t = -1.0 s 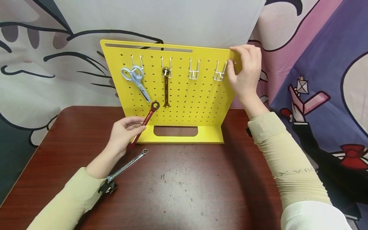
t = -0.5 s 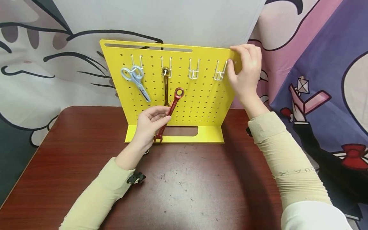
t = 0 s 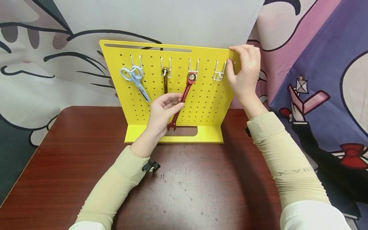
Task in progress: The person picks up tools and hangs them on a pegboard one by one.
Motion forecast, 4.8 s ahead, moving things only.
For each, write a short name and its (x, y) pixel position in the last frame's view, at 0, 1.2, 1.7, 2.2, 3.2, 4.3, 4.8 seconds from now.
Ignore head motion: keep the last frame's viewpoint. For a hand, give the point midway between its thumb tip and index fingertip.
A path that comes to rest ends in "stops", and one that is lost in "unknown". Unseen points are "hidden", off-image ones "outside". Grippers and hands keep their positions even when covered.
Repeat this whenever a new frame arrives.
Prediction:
red combination wrench: (182, 102) (186, 94) (188, 93) (190, 90) stops
left hand: (183, 100) (187, 93) (187, 93) (185, 96) (169, 127) (134, 150) (129, 158)

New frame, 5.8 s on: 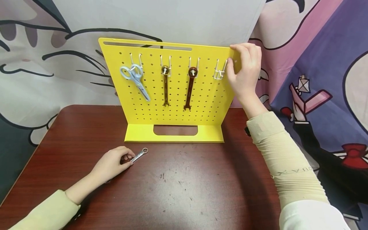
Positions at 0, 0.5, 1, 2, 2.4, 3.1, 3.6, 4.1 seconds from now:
silver combination wrench: (127, 165) (127, 164) (128, 163) (133, 164) (139, 159) (157, 150) (172, 142) (189, 132)
left hand: (132, 161) (132, 161) (132, 161) (136, 163) (143, 159) (160, 149) (175, 140) (192, 130)

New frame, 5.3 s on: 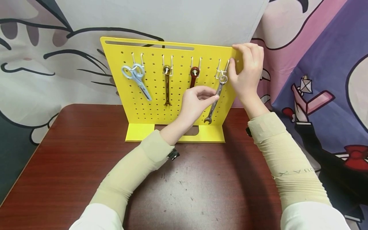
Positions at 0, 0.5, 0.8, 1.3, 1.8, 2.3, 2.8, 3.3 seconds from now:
silver combination wrench: (216, 100) (216, 97) (216, 96) (215, 96) (216, 93) (217, 91) stops

